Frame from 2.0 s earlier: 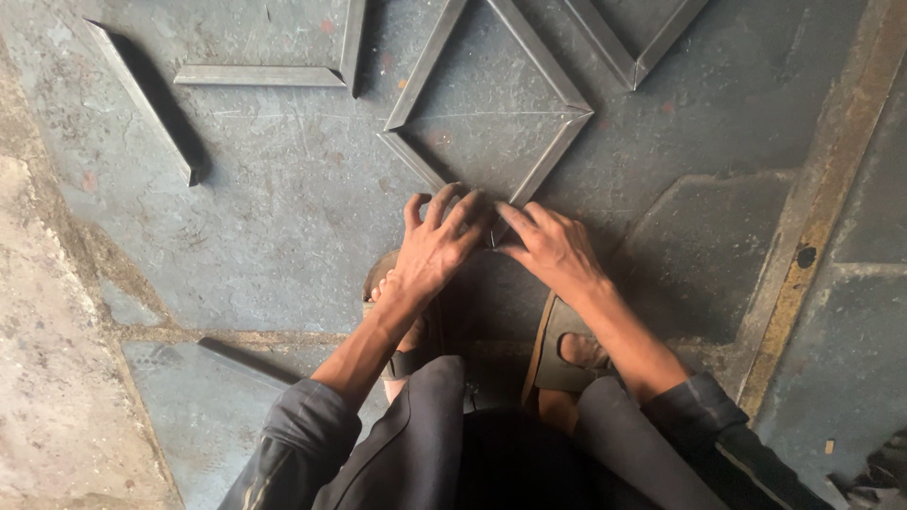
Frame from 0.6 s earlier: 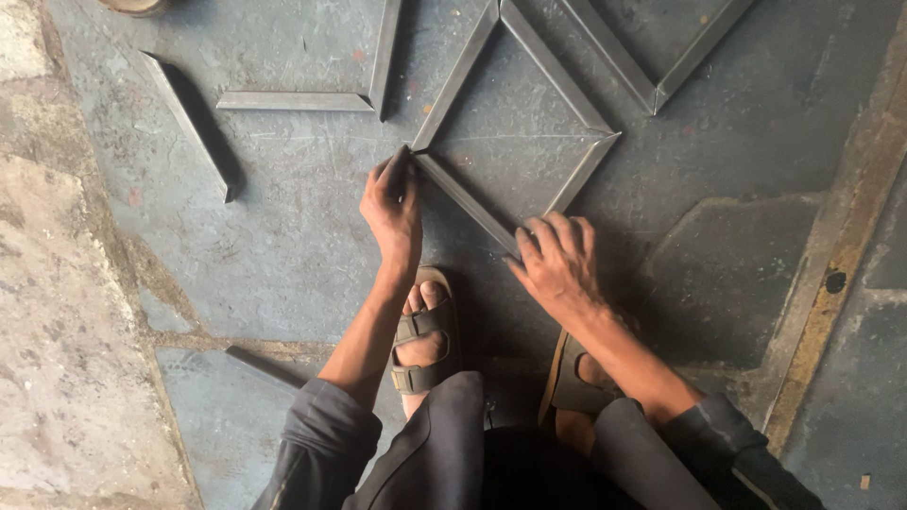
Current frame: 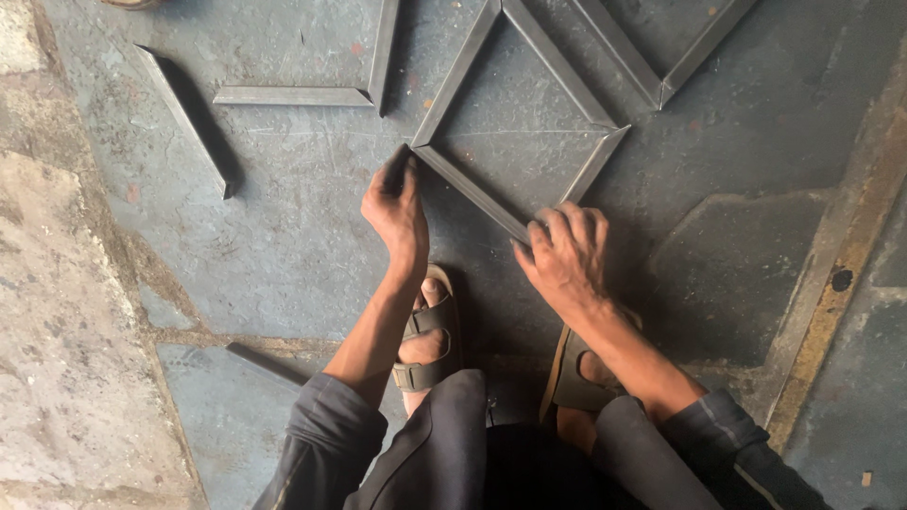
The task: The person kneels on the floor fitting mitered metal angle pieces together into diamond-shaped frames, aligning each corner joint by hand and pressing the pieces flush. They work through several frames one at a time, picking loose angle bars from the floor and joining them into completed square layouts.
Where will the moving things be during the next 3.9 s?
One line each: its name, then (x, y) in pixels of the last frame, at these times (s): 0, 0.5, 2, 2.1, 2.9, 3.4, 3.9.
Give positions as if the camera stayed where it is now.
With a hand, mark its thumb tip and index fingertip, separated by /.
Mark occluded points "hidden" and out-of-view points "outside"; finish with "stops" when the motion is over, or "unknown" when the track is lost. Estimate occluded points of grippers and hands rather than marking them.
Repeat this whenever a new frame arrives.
mitered steel bar: (558, 64) (558, 64) (559, 68) (558, 68) (557, 76) (566, 84) (581, 83)
mitered steel bar: (581, 184) (587, 186) (614, 155) stops
left hand: (411, 154)/(402, 139) (411, 151)/(403, 141) (483, 87)/(457, 7) (505, 56)/outside (530, 19)/outside (531, 37)/outside (450, 82)/(444, 20)
right hand: (517, 247)/(533, 227) (526, 250)/(557, 226) (548, 109)/(579, 45) (537, 104)/(565, 36) (548, 100)/(559, 56) (558, 107)/(568, 62) (547, 136)/(569, 97)

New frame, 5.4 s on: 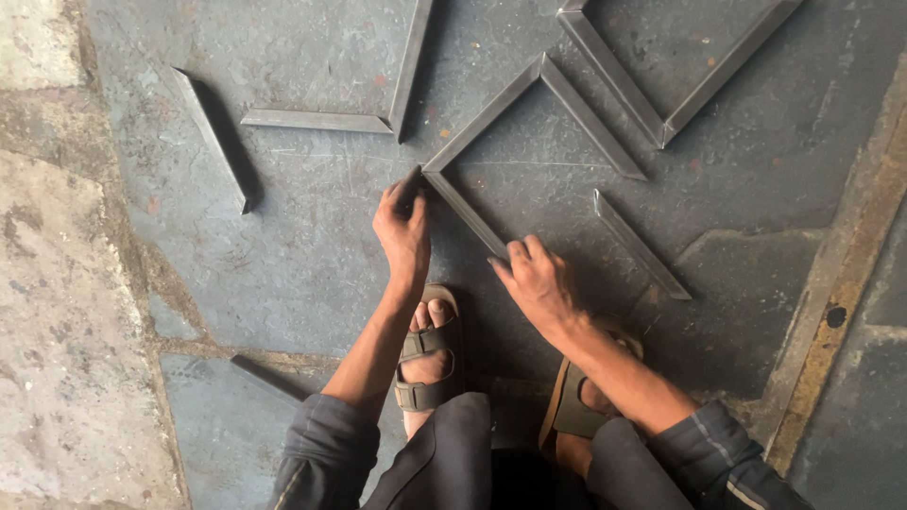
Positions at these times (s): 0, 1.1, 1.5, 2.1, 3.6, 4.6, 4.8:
mitered steel bar: (592, 122) (592, 122) (592, 122) (592, 122) (583, 118) (579, 143) (587, 158)
mitered steel bar: (641, 246) (598, 246) (582, 239) (581, 232) (572, 230) (570, 264) (569, 263)
left hand: (421, 188)/(414, 160) (411, 186)/(409, 162) (412, 189)/(411, 166) (417, 209)/(410, 188) (594, 180)/(632, 155) (590, 210)/(611, 204) (603, 218)/(621, 212)
right hand: (494, 261)/(514, 257) (593, 231)/(600, 244) (576, 220)/(579, 243) (593, 209)/(596, 229) (612, 226)/(611, 197) (596, 273)/(603, 233) (598, 276)/(610, 239)

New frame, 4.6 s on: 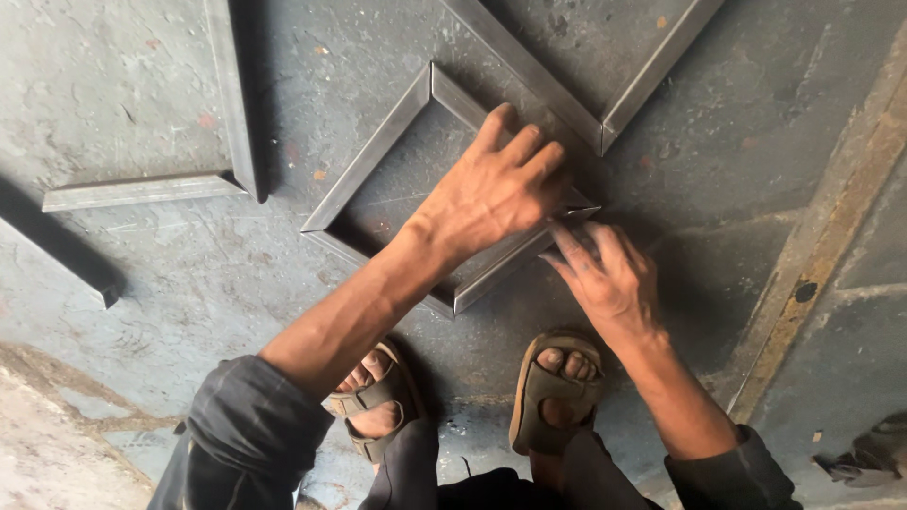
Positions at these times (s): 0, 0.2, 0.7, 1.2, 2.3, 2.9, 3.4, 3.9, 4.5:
mitered steel bar: (503, 136) (515, 154) (518, 173) (520, 168) (527, 170) stops
mitered steel bar: (520, 256) (519, 255) (521, 258) (523, 258) (541, 233) (543, 232) (531, 255) stops
left hand: (534, 194)/(558, 182) (549, 202)/(571, 190) (544, 214)/(560, 208) (552, 212)/(577, 202) (518, 248)/(542, 202) (519, 242)/(540, 196) (475, 204)/(493, 161) (367, 157)/(359, 118) (376, 161)/(366, 121)
right hand: (550, 257)/(551, 221) (553, 259)/(559, 225) (560, 260)/(561, 229) (588, 246)/(604, 223) (610, 209)/(614, 185) (604, 206)/(612, 184) (614, 196)/(631, 175) (447, 253)/(454, 223) (431, 272)/(433, 260)

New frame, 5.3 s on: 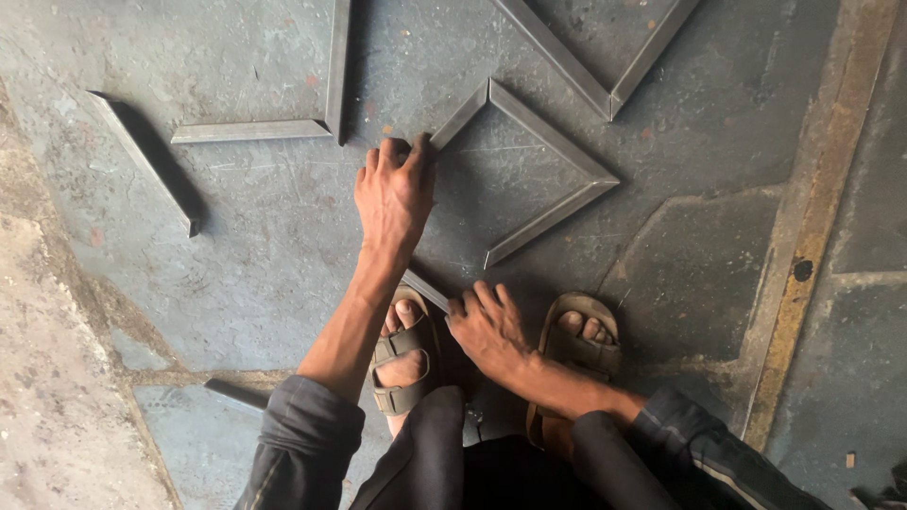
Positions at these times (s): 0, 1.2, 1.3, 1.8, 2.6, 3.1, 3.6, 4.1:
mitered steel bar: (412, 280) (420, 286) (419, 286) (423, 287) (430, 290) (430, 289) (431, 287) (433, 277)
left hand: (432, 157)/(427, 128) (440, 164)/(437, 132) (441, 163)/(437, 132) (436, 175)/(417, 140) (375, 244)/(368, 234) (378, 242)/(371, 233) (382, 245)/(374, 237) (375, 226)/(372, 224)
right hand: (462, 319)/(462, 308) (449, 324)/(462, 307) (450, 324)/(462, 307) (459, 322)/(474, 307) (485, 303)/(487, 266) (489, 274)/(489, 239) (485, 283)/(495, 248) (484, 328)/(493, 319)

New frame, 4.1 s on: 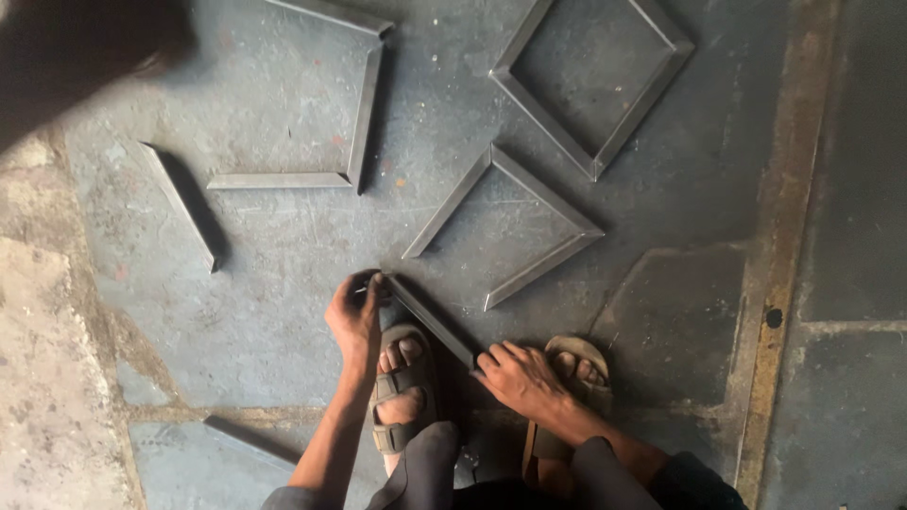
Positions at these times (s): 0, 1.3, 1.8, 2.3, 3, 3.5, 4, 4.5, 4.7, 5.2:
mitered steel bar: (432, 320) (403, 286) (403, 277) (403, 269) (442, 268) (443, 284) (458, 290) stops
mitered steel bar: (543, 268) (533, 271) (554, 267) (554, 267) (554, 267) (548, 271) (556, 277) stops
left hand: (379, 271)/(376, 268) (340, 263)/(335, 253) unknown
right hand: (480, 373)/(489, 364) (511, 298)/(548, 254) unknown

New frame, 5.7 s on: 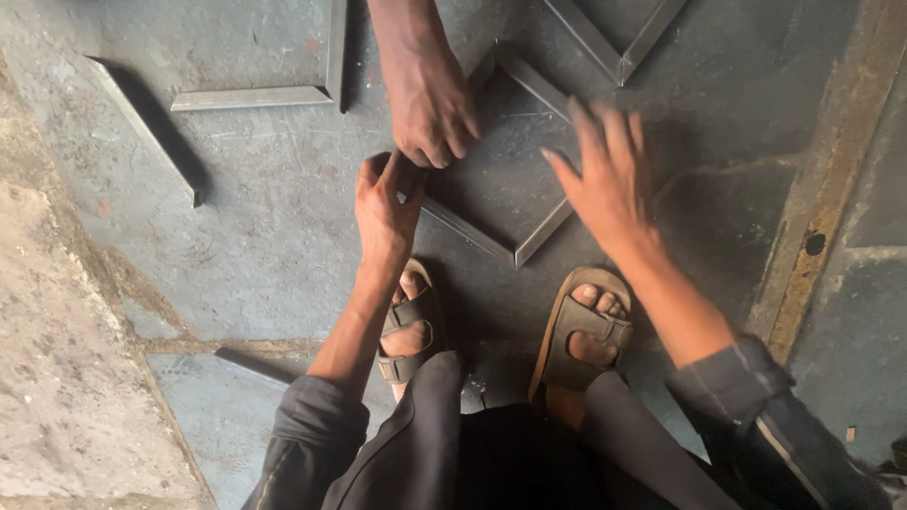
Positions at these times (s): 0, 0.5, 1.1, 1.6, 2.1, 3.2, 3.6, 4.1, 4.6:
mitered steel bar: (466, 89) (466, 89) (466, 89) (466, 89) (466, 89) (446, 118) (446, 118) (458, 126) (436, 119)
left hand: (423, 176)/(409, 152) (399, 183)/(382, 161) (388, 194)/(385, 183) (397, 215)/(383, 193) (500, 267)/(515, 234) (444, 137)/(408, 97) (441, 142)/(418, 106) (522, 114)/(546, 51) (418, 190)/(381, 153)
right hand: (548, 160)/(572, 108) (637, 88)/(644, 81) (619, 144)/(623, 134) (636, 159)/(641, 151) (640, 148)/(645, 131) (556, 93)/(575, 69) (620, 159)/(625, 183) (550, 171)/(565, 181) (609, 155)/(642, 132)

